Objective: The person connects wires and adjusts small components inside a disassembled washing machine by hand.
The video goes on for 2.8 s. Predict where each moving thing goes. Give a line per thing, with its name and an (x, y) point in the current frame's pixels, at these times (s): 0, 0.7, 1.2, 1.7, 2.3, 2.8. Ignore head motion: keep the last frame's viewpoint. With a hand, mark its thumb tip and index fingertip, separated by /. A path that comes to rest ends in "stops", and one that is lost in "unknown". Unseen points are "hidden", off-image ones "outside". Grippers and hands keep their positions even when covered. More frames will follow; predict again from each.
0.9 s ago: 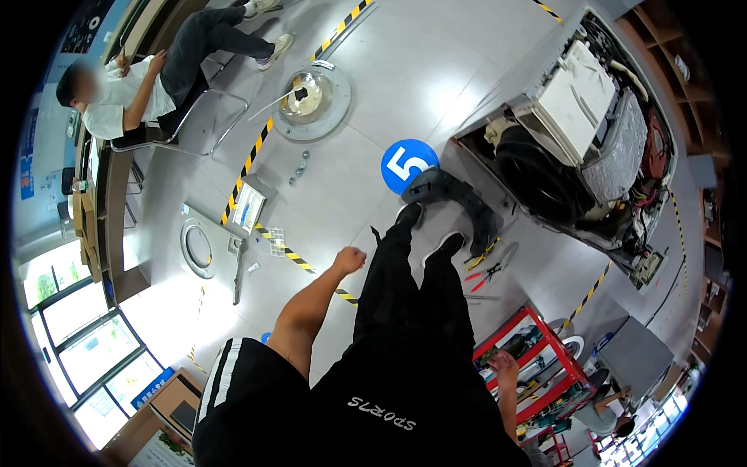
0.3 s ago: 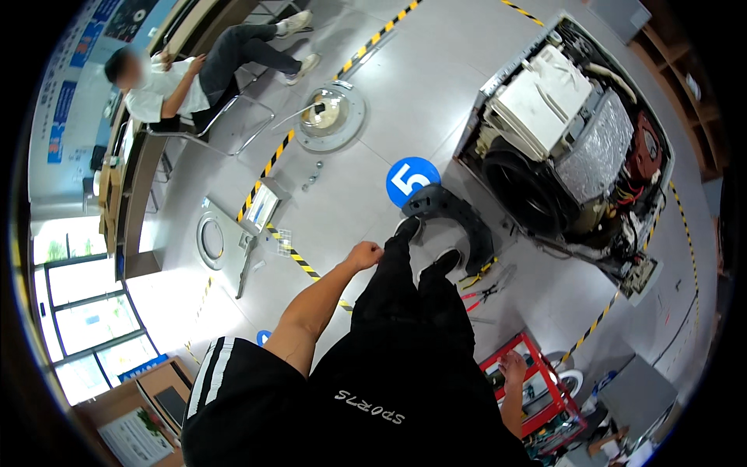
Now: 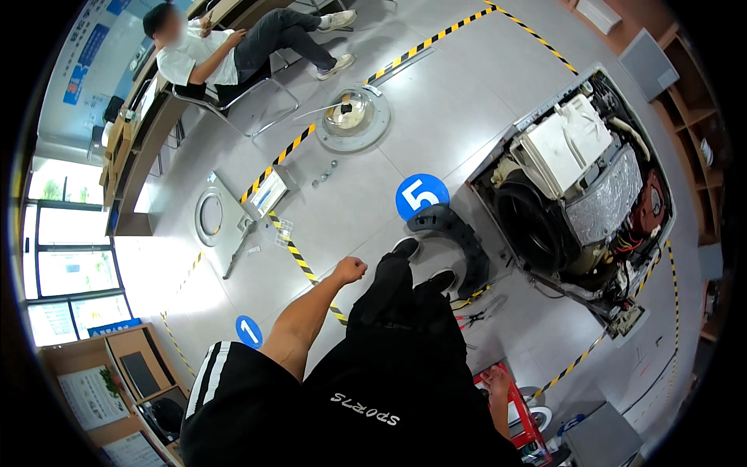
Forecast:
left hand: (366, 266)/(364, 272) (361, 254)/(360, 260) (355, 256)/(355, 262) (342, 239)/(341, 246) (346, 218)/(345, 223) (350, 213)/(349, 218)
right hand: (494, 368)/(492, 368) (488, 349)/(487, 351) (471, 355)/(472, 358) (438, 360)/(438, 358) (397, 364)/(394, 361) (390, 360)/(389, 357)

